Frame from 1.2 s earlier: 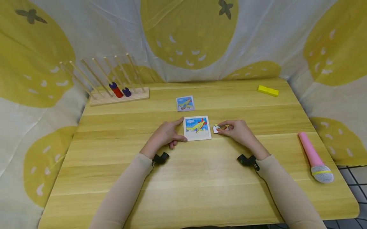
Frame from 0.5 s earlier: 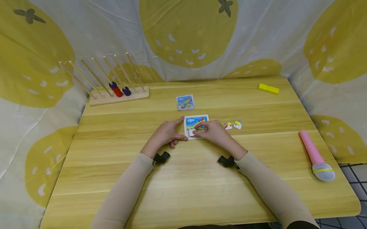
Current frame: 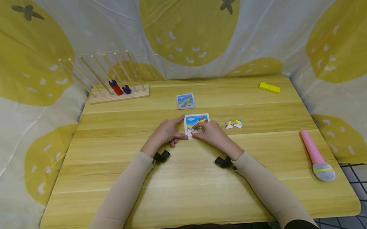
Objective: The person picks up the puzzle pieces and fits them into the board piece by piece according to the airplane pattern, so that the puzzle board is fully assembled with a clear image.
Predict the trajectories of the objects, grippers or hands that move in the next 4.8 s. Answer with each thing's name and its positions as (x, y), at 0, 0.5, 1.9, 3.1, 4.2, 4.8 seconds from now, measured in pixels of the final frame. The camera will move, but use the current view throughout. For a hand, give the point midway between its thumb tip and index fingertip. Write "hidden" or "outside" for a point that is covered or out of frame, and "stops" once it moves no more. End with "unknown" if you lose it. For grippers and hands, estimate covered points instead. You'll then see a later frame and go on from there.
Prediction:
puzzle piece with yellow and red airplane body: (228, 125) (228, 125) (228, 125) (227, 126) (200, 129) (198, 131)
right hand: (188, 133) (187, 132) (227, 123) (226, 126) (195, 132) (194, 133)

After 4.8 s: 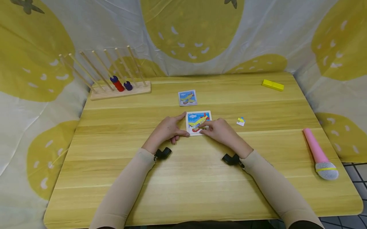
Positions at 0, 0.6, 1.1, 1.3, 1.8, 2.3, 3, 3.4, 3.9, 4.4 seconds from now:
puzzle piece with yellow wing and blue sky: (241, 121) (241, 121) (241, 121) (241, 121) (241, 121) (241, 121) (237, 121) (209, 126) stops
right hand: (195, 130) (195, 130) (210, 119) (229, 116) (239, 122) (240, 123) (235, 123) (208, 128) (203, 129) (202, 129)

